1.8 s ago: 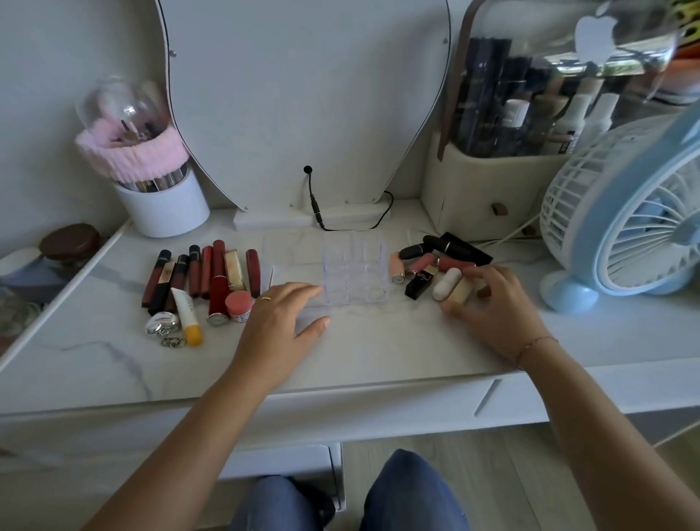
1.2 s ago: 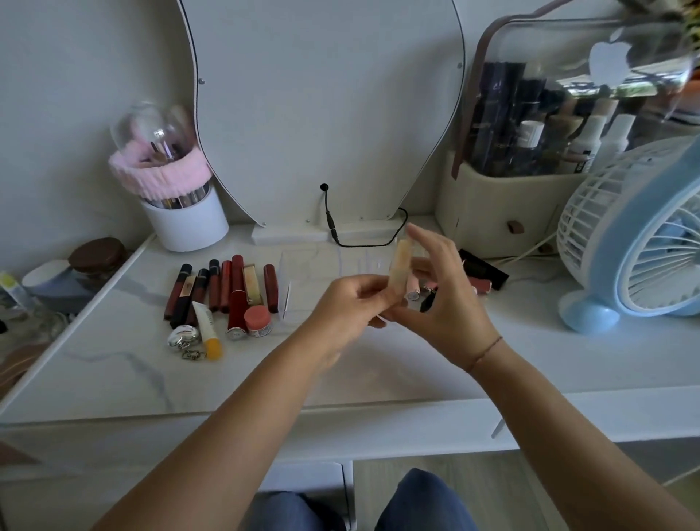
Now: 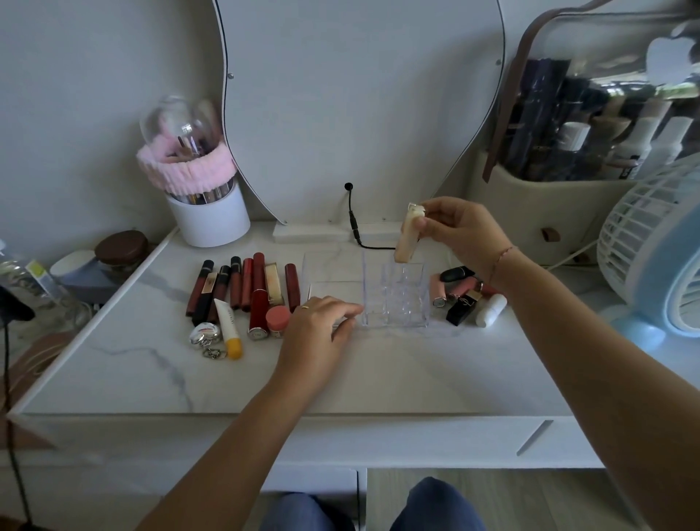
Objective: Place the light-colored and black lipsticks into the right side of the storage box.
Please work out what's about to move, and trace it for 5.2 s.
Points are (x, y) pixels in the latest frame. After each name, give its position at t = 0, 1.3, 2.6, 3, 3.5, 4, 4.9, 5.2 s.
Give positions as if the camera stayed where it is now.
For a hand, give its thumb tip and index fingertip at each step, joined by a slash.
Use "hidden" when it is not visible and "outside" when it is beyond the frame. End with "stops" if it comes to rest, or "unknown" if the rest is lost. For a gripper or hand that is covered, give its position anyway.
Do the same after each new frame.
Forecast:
cream-colored lipstick: (409, 233) (404, 266) stops
square black lipstick: hidden (509, 277) (380, 213) (374, 237) (370, 263) stops
right hand: (416, 218)/(412, 210) (506, 267)/(506, 256) (386, 206)/(379, 181) (376, 230)/(376, 221) (369, 258)/(372, 245) (369, 255)/(368, 246) (478, 264)/(475, 251) (470, 266)/(468, 259)

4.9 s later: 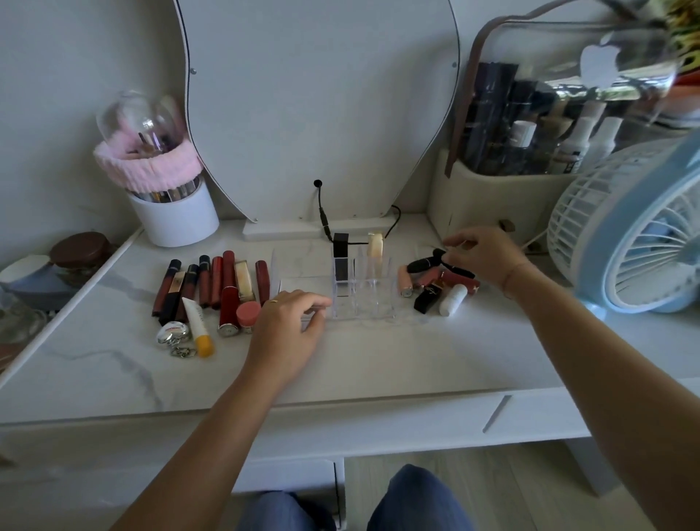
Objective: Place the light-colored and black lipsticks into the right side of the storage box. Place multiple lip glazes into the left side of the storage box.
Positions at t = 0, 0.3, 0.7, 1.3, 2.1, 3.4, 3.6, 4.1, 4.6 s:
rounded black lipstick: (453, 263) (449, 253) (403, 206) (355, 227) (353, 253) stops
coral lip glaze with black cap: (166, 288) (166, 288) (166, 288) (166, 288) (166, 288) (175, 291) (164, 286) (229, 224) (286, 250)
left hand: (320, 310)/(330, 301) (318, 311)/(330, 300) (317, 312)/(329, 300) (318, 311)/(330, 301) (317, 311)/(328, 300) (187, 264)/(164, 266) (170, 256)/(159, 257) (209, 192)/(213, 187) (284, 225)/(282, 216)
right hand: (442, 255)/(439, 243) (435, 258)/(434, 251) (402, 195)/(403, 181) (355, 218)/(353, 206) (363, 235)/(361, 216) (360, 306)/(363, 293) (365, 298)/(377, 284) (385, 286)/(396, 271) (388, 289)/(392, 272)

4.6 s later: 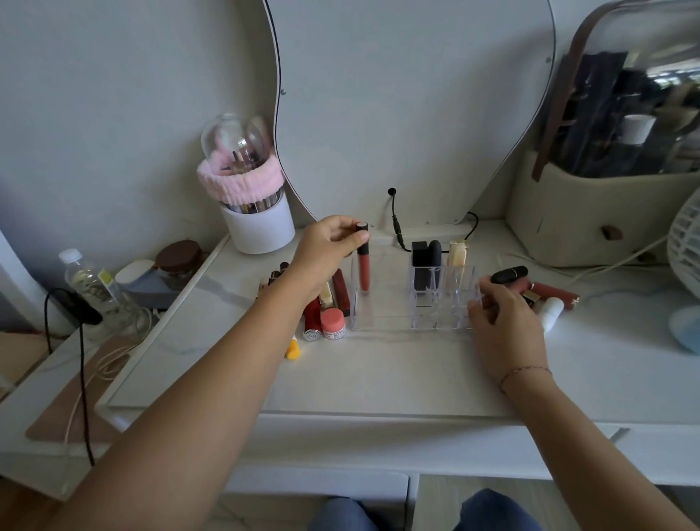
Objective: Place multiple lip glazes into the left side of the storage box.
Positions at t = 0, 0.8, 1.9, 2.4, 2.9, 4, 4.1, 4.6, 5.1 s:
brownish lip glaze with black cap: (283, 268) (283, 268) (283, 268) (260, 301) (258, 269) (377, 253) (377, 254) stops
left hand: (366, 234)/(364, 224) (371, 239)/(369, 223) (288, 270)/(275, 282) (280, 278)/(275, 279) (271, 234)/(273, 225) (379, 227)/(384, 211) (381, 229)/(385, 214) (380, 231)/(384, 212) (378, 232)/(376, 214)

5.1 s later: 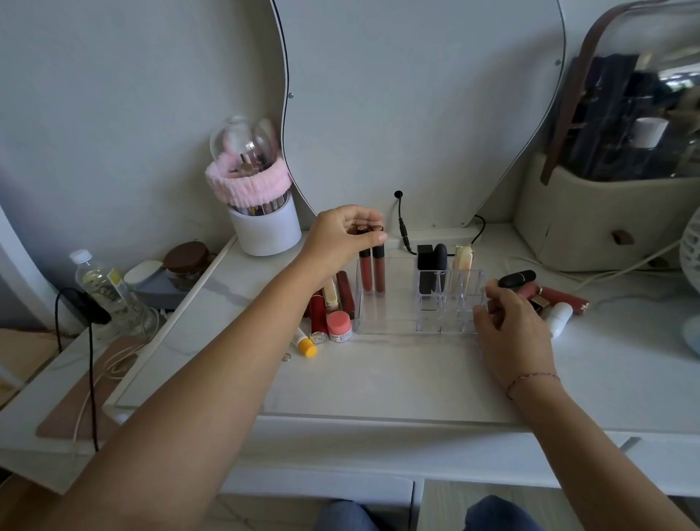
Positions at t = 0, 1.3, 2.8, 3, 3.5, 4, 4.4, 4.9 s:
rose lip glaze with black cap: hidden (290, 275) (392, 252) (393, 256) stops
left hand: (385, 236)/(382, 217) (290, 237)/(291, 237) (401, 218)/(401, 208) (401, 224)/(401, 214) (401, 232)/(398, 221) (403, 234)/(399, 217) (349, 198)/(349, 207) (310, 264)/(299, 270)

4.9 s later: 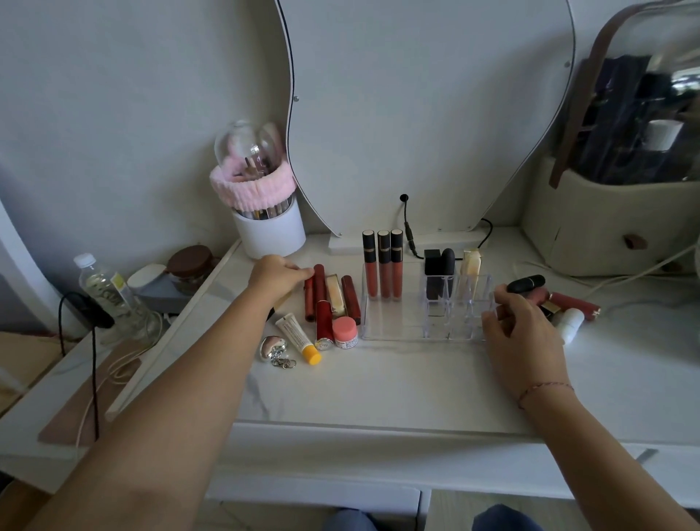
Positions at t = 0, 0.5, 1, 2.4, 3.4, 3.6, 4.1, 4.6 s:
bright red lip glaze tube: (308, 296) (305, 298) (327, 214) (415, 262) stops
matte dark red lip tube: (319, 284) (319, 284) (319, 284) (319, 284) (319, 284) (319, 284) (307, 279) (367, 250)
left hand: (314, 268)/(303, 274) (315, 273)/(312, 274) (315, 164)/(319, 155) (419, 241)/(424, 219) (339, 196)/(341, 202) (324, 252)/(311, 260) (317, 256)/(310, 254) (366, 224)/(359, 209)

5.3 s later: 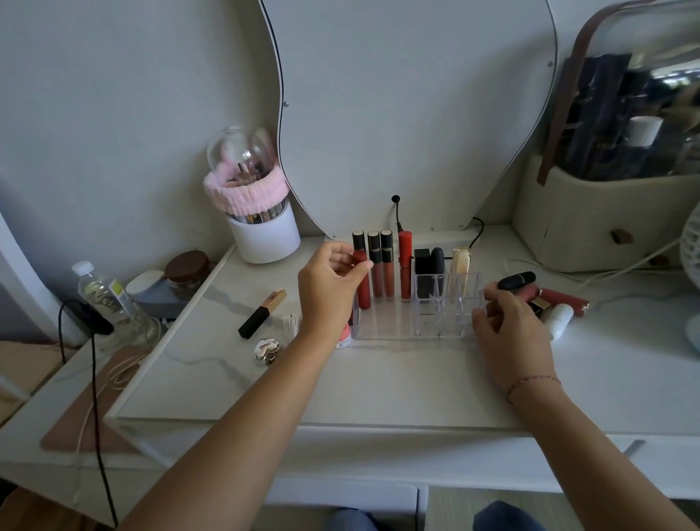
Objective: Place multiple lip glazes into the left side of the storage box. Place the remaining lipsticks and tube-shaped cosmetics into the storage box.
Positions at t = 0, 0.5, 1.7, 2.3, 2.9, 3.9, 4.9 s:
glossy red lipstick with silver end: hidden hidden (311, 329) (306, 318) (364, 296) (365, 302) (365, 302)
black and gold cosmetic tube: (262, 314) (262, 314) (262, 314) (262, 314) (262, 314) (270, 301) (389, 264)
left hand: (369, 261)/(355, 250) (362, 252)/(347, 251) (321, 304)/(316, 299) (319, 295)/(316, 286) (369, 283)/(360, 263) (286, 297)/(273, 298) (393, 238)/(392, 227)

